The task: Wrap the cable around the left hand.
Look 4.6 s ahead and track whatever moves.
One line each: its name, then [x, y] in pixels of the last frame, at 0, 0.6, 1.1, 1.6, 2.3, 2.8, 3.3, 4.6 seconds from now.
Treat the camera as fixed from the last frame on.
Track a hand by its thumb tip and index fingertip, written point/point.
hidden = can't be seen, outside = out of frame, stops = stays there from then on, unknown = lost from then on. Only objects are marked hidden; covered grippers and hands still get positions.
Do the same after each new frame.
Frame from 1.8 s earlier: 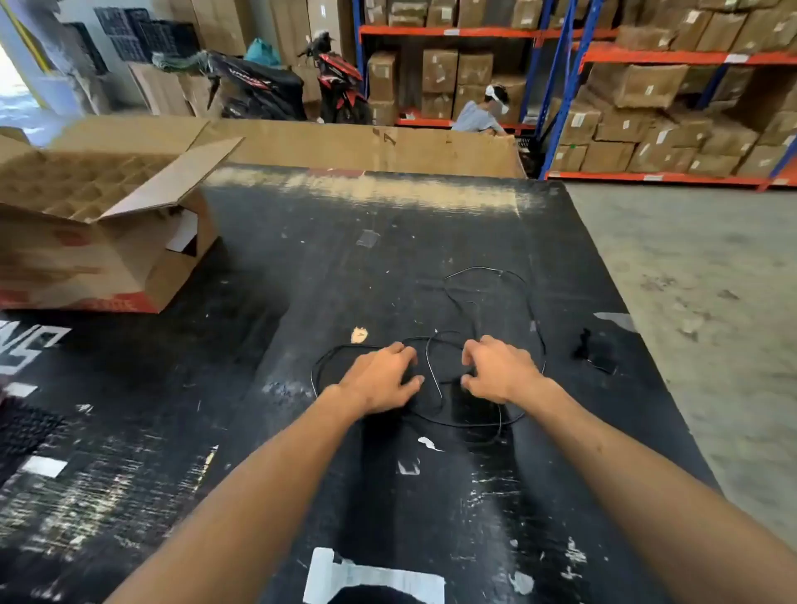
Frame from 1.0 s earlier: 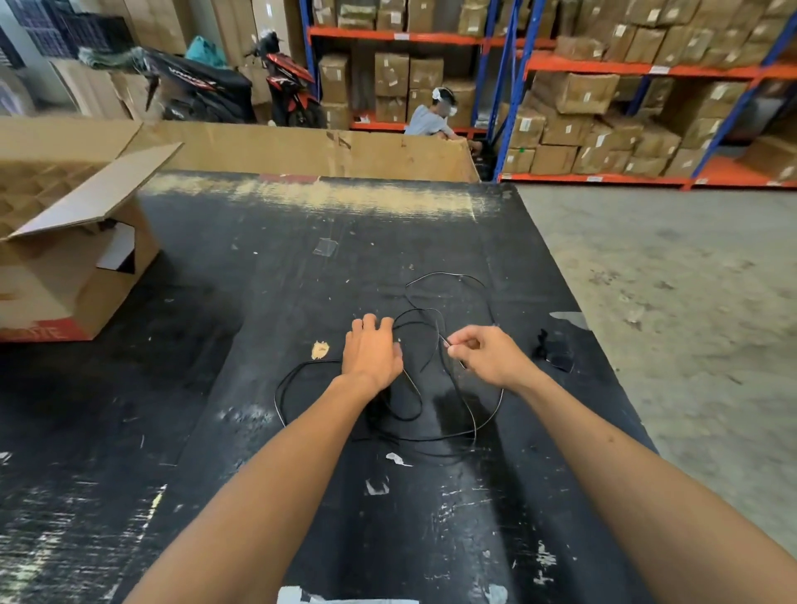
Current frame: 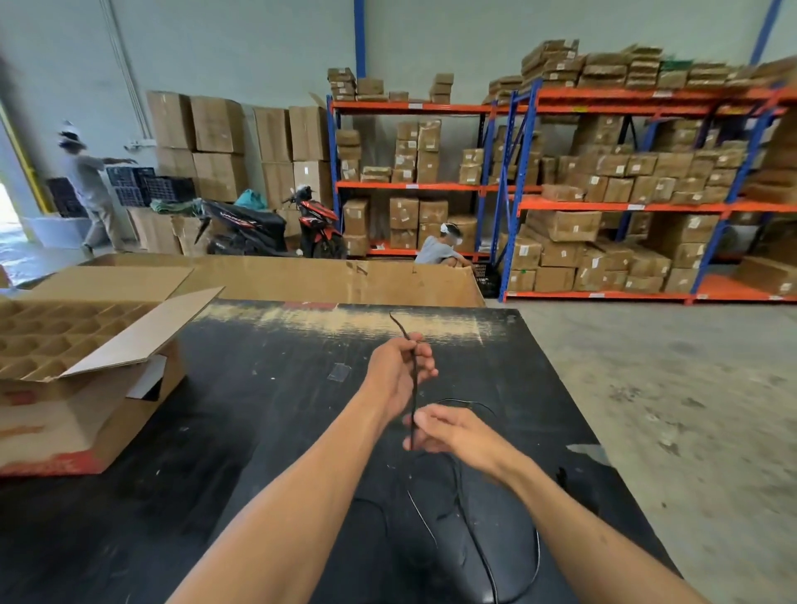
black cable: [442, 461] [433, 478] [433, 474] [442, 486] [422, 455] [441, 479] [426, 436] [423, 453]
left hand: [414, 349]/[422, 341] [415, 326]/[439, 348] [404, 307]/[451, 338] [447, 370]/[478, 415] [380, 291]/[419, 289] [429, 388]/[457, 411] [369, 296]/[404, 294] [389, 346]/[423, 355]
right hand: [416, 416]/[406, 426] [418, 440]/[420, 458] [423, 451]/[427, 469] [457, 406]/[479, 412] [429, 431]/[411, 450] [465, 359]/[496, 365] [441, 429]/[429, 465] [438, 382]/[440, 406]

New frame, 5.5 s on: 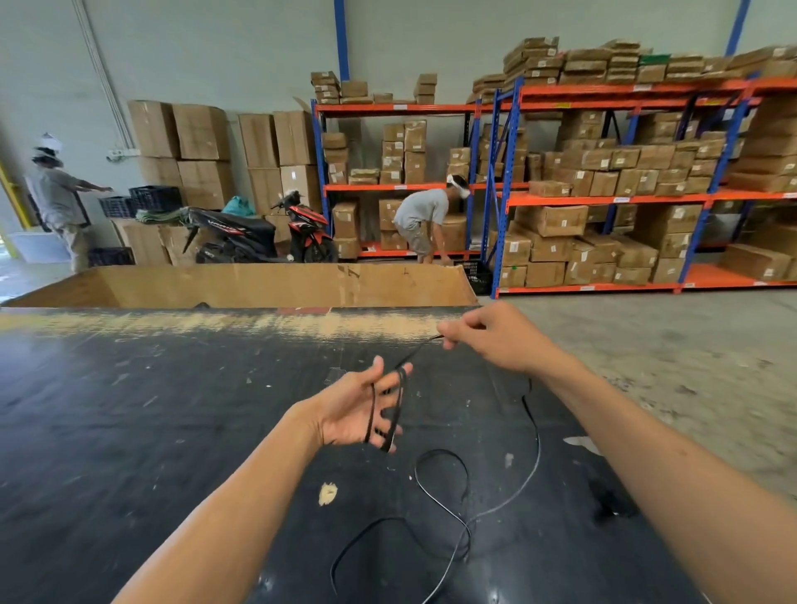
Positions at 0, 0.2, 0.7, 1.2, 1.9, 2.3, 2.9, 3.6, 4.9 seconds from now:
black cable: [417, 442] [397, 405] [421, 411] [405, 413] [436, 425] [420, 438] [389, 369] [382, 402] [382, 376]
left hand: [388, 356]/[423, 373] [360, 319]/[395, 323] [416, 326]/[461, 339] [384, 335]/[421, 346] [439, 348]/[485, 365] [433, 390]/[458, 404] [381, 313]/[411, 310] [387, 361]/[413, 362] [375, 336]/[404, 335]
right hand: [437, 321]/[446, 348] [429, 373]/[418, 397] [441, 407]/[456, 430] [439, 363]/[436, 391] [450, 407]/[458, 420] [443, 358]/[466, 377] [432, 456]/[418, 473] [427, 368]/[426, 374] [425, 385]/[416, 392]

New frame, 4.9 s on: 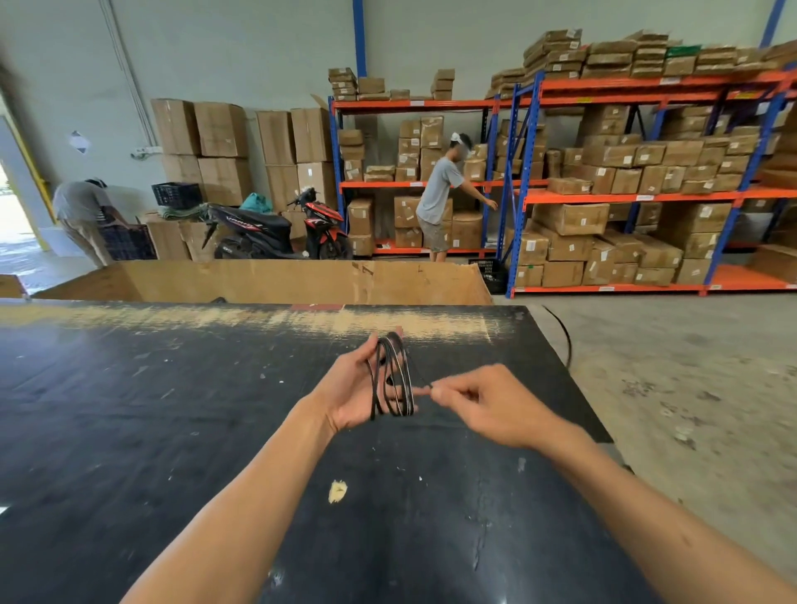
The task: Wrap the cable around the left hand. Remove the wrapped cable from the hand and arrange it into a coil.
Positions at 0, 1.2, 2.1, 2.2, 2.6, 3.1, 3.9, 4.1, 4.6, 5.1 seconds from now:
black cable: [392, 377] [414, 396] [428, 397] [431, 397] [438, 405] [437, 402] [454, 402] [444, 401] [446, 416] [463, 408]
left hand: [386, 337]/[416, 335] [413, 355]/[438, 373] [408, 337]/[412, 379] [403, 330]/[409, 380] [421, 364]/[414, 392] [407, 387]/[418, 383] [427, 384]/[440, 379] [418, 374]/[421, 373] [427, 372]/[439, 374] [442, 385]/[447, 390]
right hand: [436, 388]/[427, 394] [445, 382]/[466, 401] [448, 381]/[446, 357] [443, 393]/[439, 362] [458, 396]/[438, 379] [457, 391]/[452, 394] [469, 364]/[474, 380] [455, 342]/[442, 352] [446, 384]/[439, 381] [476, 380]/[466, 384]

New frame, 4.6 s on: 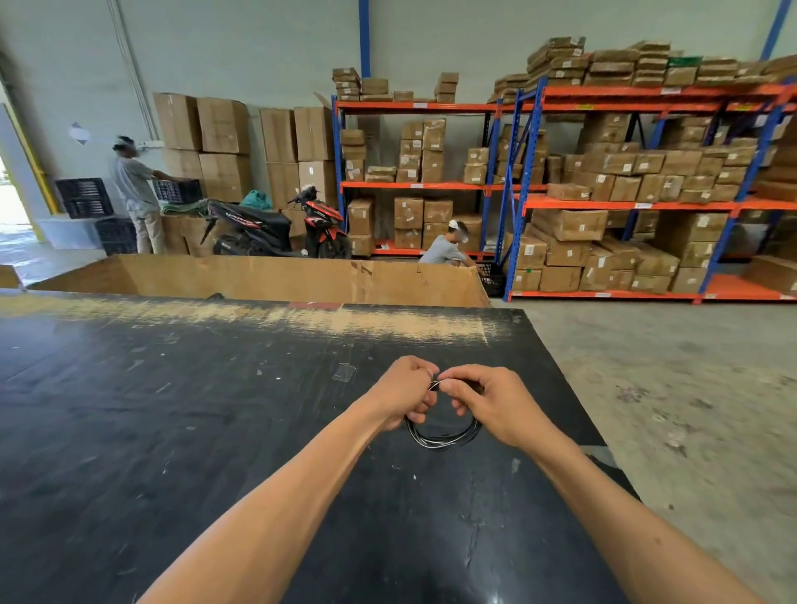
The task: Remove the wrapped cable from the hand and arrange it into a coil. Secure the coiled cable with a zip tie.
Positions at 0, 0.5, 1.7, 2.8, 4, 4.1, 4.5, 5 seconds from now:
black cable: [443, 415] [460, 408] [495, 435] [520, 469] [498, 437] [499, 436] [496, 442] [483, 459]
black cable tie with white tag: hidden hidden hidden [572, 466] [489, 410] [488, 405] [487, 408] [488, 427]
left hand: [425, 371]/[437, 373] [440, 384]/[445, 389] [480, 418]/[489, 424] [506, 451]/[510, 456] [489, 420]/[481, 407] [491, 422]/[494, 424] [486, 425]/[485, 419] [478, 437]/[484, 436]
right hand: [444, 383]/[437, 380] [474, 381]/[463, 384] [513, 408]/[495, 406] [581, 459]/[585, 471] [503, 427]/[503, 426] [508, 427]/[506, 425] [504, 426]/[500, 421] [498, 430]/[495, 427]

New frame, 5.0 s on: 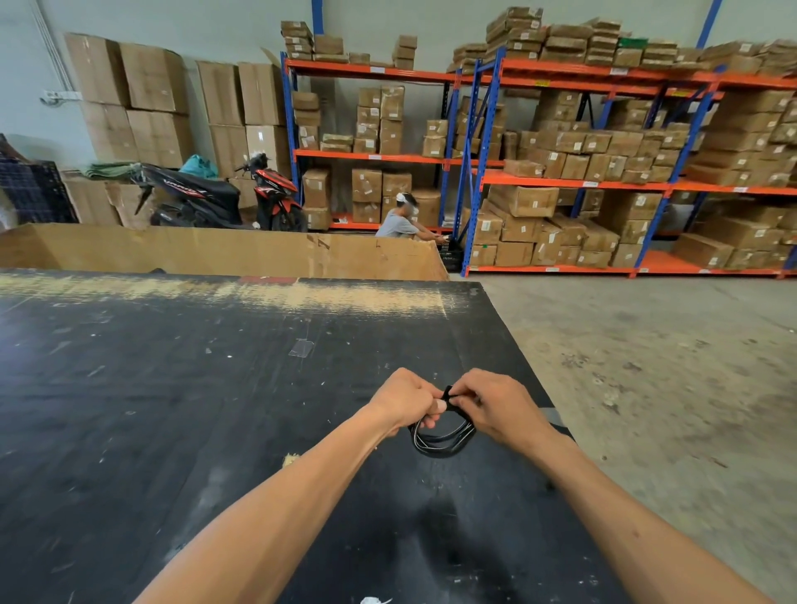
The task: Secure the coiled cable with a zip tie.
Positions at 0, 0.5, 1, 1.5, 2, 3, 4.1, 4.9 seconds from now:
black cable: [442, 426] [452, 407] [454, 390] [475, 395] [462, 398] [457, 401] [460, 428] [468, 420]
black cable tie with white tag: [447, 395] [469, 382] [473, 356] [484, 362] [484, 387] [474, 416] [467, 452] [463, 454]
black cable tie: hidden hidden hidden hidden hidden [501, 402] [465, 391] [488, 393]
left hand: [437, 405]/[443, 404] [444, 387]/[448, 377] [436, 368]/[447, 365] [461, 380]/[458, 351] [444, 414]/[443, 421] [441, 385]/[449, 400] [460, 400]/[476, 405] [456, 432]/[461, 417]
right hand: [456, 398]/[453, 394] [479, 384]/[467, 382] [476, 359]/[469, 377] [490, 361]/[492, 375] [494, 374]/[477, 388] [512, 396]/[510, 395] [475, 394]/[470, 392] [496, 391]/[478, 388]

